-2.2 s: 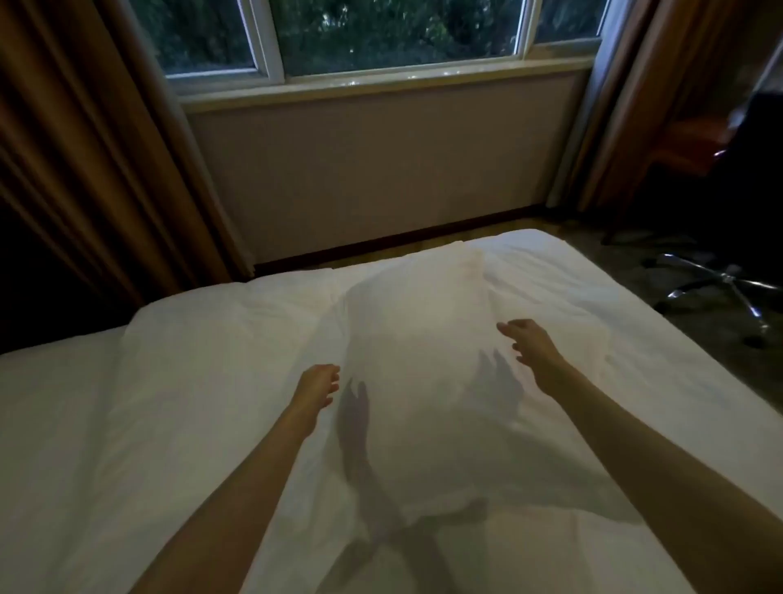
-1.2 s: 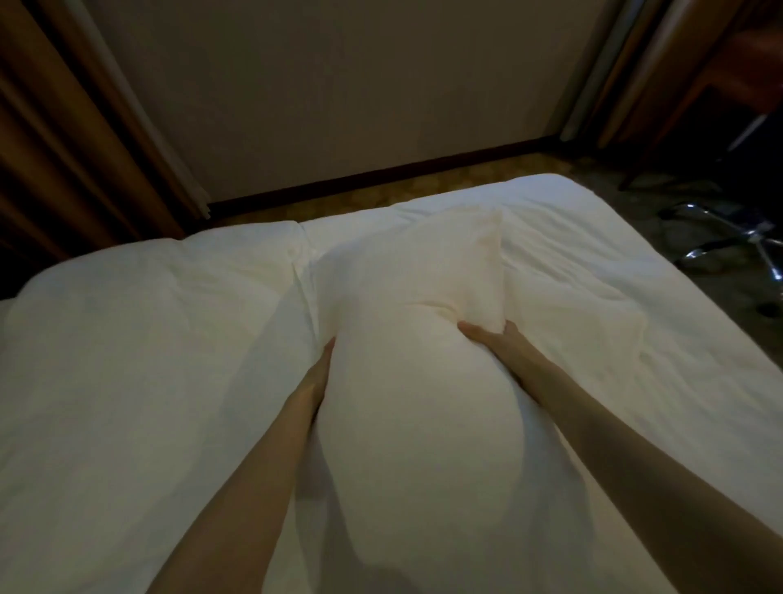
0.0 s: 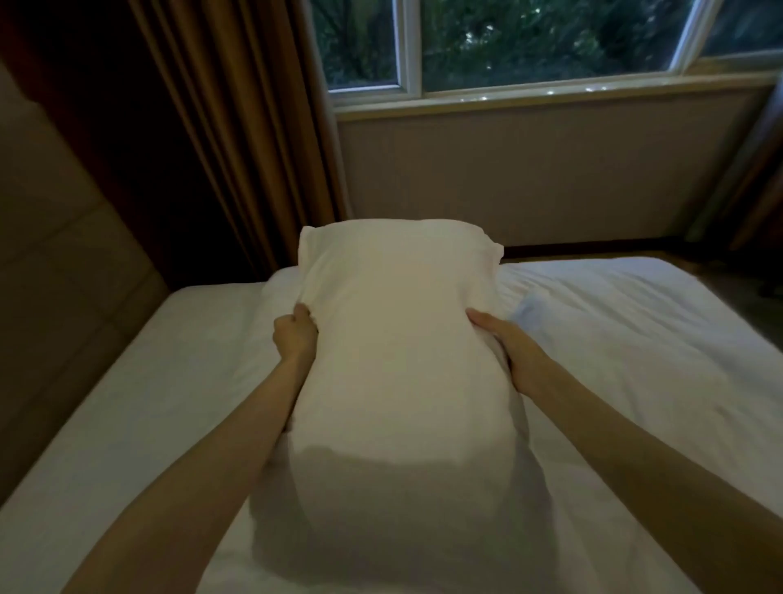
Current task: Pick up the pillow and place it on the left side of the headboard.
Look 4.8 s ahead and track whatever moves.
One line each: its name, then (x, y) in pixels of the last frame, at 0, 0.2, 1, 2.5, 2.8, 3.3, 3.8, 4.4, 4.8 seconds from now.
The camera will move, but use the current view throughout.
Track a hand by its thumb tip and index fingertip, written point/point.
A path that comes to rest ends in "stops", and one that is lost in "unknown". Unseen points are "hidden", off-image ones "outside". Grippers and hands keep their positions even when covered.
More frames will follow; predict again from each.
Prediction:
plump white pillow: (401, 367) (340, 391) outside outside outside (53, 291) (123, 301) (127, 306) (114, 312)
left hand: (296, 305)/(310, 322) (216, 322)/(242, 339) outside outside outside outside (84, 280)/(80, 286) (85, 293)/(72, 303) (54, 306)/(43, 307)
right hand: (466, 312)/(459, 317) (400, 324)/(400, 328) outside/(13, 447) (43, 319)/(47, 331) (58, 299)/(78, 315) (114, 262)/(120, 276) (139, 289)/(164, 286) (152, 304)/(183, 305) (144, 314)/(174, 313)

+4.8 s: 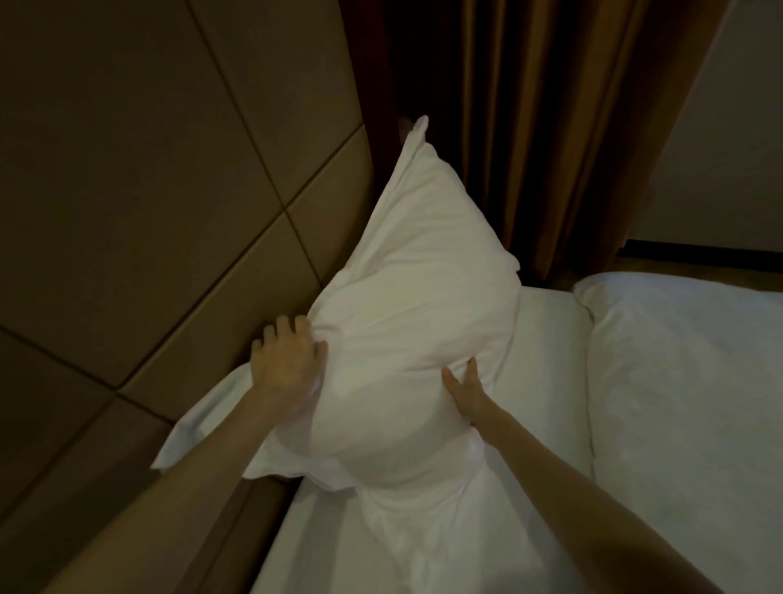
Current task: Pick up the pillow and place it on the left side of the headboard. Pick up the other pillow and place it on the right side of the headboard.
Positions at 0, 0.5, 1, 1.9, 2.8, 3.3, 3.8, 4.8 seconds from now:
plump white pillow: (394, 349) (396, 350) (390, 314) (374, 330) (388, 275) stops
left hand: (319, 338)/(298, 332) (318, 321)/(299, 340) (315, 270)/(303, 292) (290, 355)/(277, 332) (328, 516)/(350, 493) unknown
right hand: (442, 364)/(472, 357) (444, 374)/(474, 378) (446, 314)/(471, 314) (417, 372)/(435, 364) (630, 559)/(604, 546) unknown

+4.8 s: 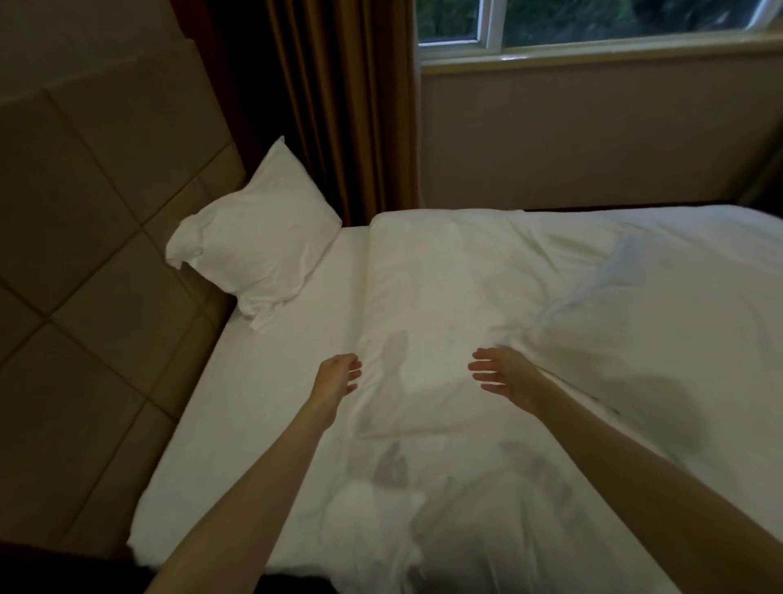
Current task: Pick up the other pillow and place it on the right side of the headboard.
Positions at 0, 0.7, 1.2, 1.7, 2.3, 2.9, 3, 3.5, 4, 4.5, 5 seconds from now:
wrinkled white pillow: (679, 349) (679, 349) (679, 349) (679, 349) (685, 330) (716, 317) (728, 314) (716, 298) (592, 347) (438, 398) (396, 383)
left hand: (352, 359)/(360, 361) (608, 334)/(609, 336) (632, 305)/(633, 309) (628, 294)/(614, 297) (621, 297)/(585, 300) (672, 283)/(660, 287) (674, 278)/(672, 279) (644, 229)/(645, 244) (485, 285)/(483, 299) (322, 335)/(314, 344) (281, 323)/(284, 341)
right hand: (479, 353)/(471, 359) (757, 361)/(747, 366) (775, 345)/(763, 350) outside (762, 333)/(754, 364) (777, 311)/(770, 326) outside/(782, 316) (770, 246)/(751, 257) (627, 256)/(628, 257) (488, 283)/(488, 288) (451, 281)/(449, 282)

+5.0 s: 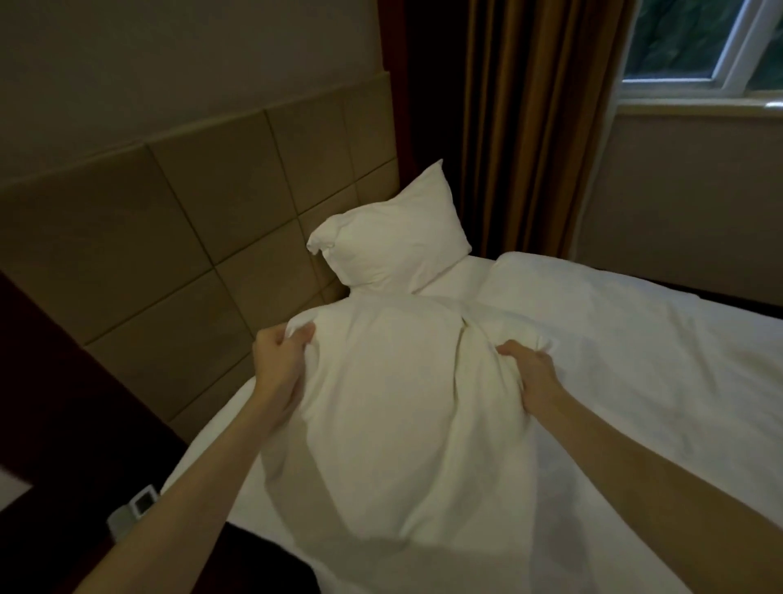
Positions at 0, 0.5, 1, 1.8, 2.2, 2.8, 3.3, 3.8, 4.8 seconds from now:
wrinkled white pillow: (394, 423) (345, 366) (283, 301) (250, 324) (256, 328) (230, 302) (235, 331) (221, 328) (282, 315)
left hand: (312, 326)/(314, 342) (287, 260)/(292, 269) (247, 227)/(244, 243) (230, 325)/(214, 324) (227, 341)/(237, 336) (179, 276)/(173, 292) (181, 329)/(174, 346) (145, 316)/(146, 325) (283, 274)/(277, 259)
right hand: (500, 347)/(505, 347) (446, 318)/(465, 322) (361, 303)/(376, 314) (281, 285)/(281, 275) (281, 287)/(270, 282) (267, 234)/(271, 236) (283, 278)/(278, 264) (274, 270)/(277, 244) (383, 281)/(386, 282)

